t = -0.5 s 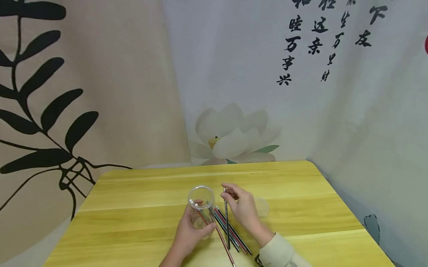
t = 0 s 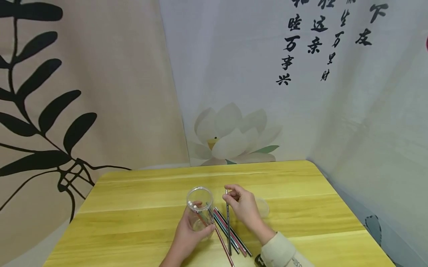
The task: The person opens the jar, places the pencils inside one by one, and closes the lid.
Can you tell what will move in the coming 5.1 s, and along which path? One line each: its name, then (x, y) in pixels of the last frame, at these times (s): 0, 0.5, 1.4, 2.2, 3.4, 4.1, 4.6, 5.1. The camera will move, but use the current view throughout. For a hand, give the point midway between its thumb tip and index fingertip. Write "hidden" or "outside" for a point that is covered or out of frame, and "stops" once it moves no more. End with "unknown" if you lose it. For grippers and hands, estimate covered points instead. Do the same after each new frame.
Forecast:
dark brown pencil: (228, 222) (222, 178) hidden hidden hidden hidden hidden hidden
light green pencil: hidden (225, 233) (225, 233) (235, 216) (207, 216) stops
red pencil: (221, 240) (221, 240) (221, 240) (221, 240) (221, 240) (219, 231) (221, 214) (225, 192)
yellow pencil: hidden hidden hidden (233, 231) (233, 231) (225, 229) (213, 251) (213, 251)
right hand: (220, 191) (230, 168) (214, 198) (218, 191) (211, 212) (221, 230) unknown

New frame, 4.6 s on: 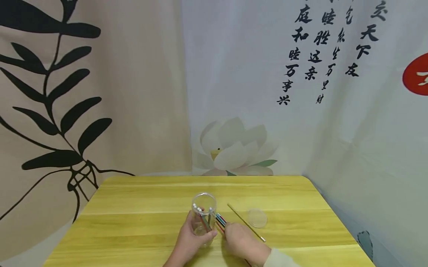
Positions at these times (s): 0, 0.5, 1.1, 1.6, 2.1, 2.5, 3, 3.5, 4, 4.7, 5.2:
red pencil: (226, 216) (232, 193) (222, 180) (206, 214) hidden hidden hidden hidden hidden hidden hidden
teal green pencil: (221, 222) (221, 222) (221, 222) (221, 222) (221, 222) (229, 231) (231, 193) (223, 173) (207, 203) (207, 207) (211, 205)

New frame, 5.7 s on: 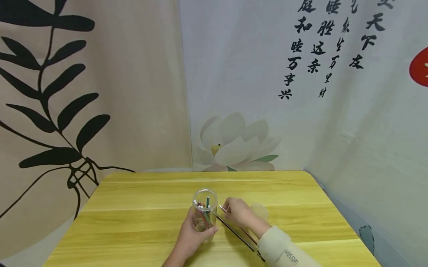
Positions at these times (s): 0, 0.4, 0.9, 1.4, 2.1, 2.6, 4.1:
reddish-brown pencil: (241, 227) (229, 179) (217, 184) (208, 207) (212, 212) hidden (201, 211)
right hand: (219, 210) (217, 168) (212, 174) (193, 202) (193, 205) (200, 195) unknown

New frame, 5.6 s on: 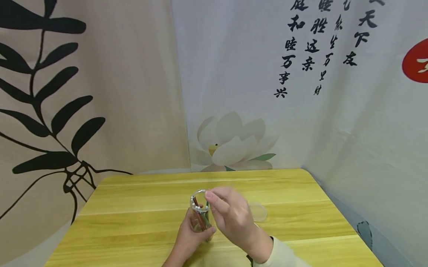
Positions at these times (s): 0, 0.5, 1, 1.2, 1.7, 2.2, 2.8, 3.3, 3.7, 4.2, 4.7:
teal green pencil: hidden (209, 194) (201, 195) (200, 196) (198, 198) (199, 198) (201, 205) stops
black pencil: (208, 203) (201, 210) (200, 210) (199, 210) (201, 210) (201, 210) (203, 217) hidden hidden hidden hidden
right hand: (204, 195) (193, 203) (191, 205) (191, 205) (194, 208) (195, 208) (203, 212) (233, 207) (223, 207) (232, 212) (239, 205)

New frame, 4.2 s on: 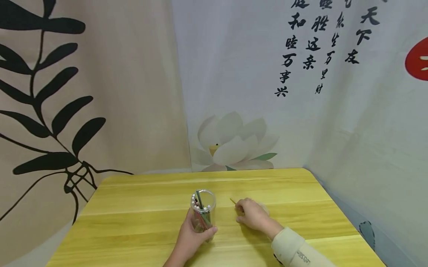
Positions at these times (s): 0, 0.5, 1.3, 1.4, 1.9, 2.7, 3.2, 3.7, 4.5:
clear round jar lid: (259, 213) (259, 213) (259, 213) (259, 213) (259, 213) (259, 213) (265, 216) (255, 213) (231, 195)
yellow pencil: (246, 213) (248, 219) (232, 198) (229, 195) (212, 187) (222, 204) (217, 204) (217, 204) hidden
right hand: (233, 213) (240, 205) unknown

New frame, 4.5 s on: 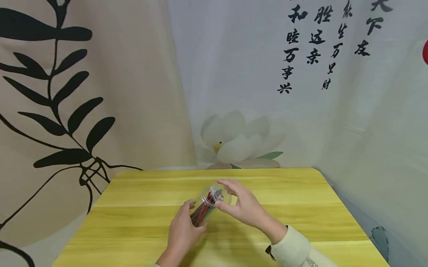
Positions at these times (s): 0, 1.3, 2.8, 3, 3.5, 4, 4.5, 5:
clear plastic jar: (207, 206) (216, 210) (218, 203) (217, 205) stops
clear round jar lid: (222, 193) (211, 193) (213, 189) (213, 190) (212, 190) (213, 190) (213, 191) (211, 194)
left hand: (199, 214) (218, 220) (219, 208) (216, 210) (216, 212) (217, 211) stops
right hand: (211, 193) (202, 197) (201, 190) (203, 190) (206, 190) (208, 191) (206, 195) (203, 196)

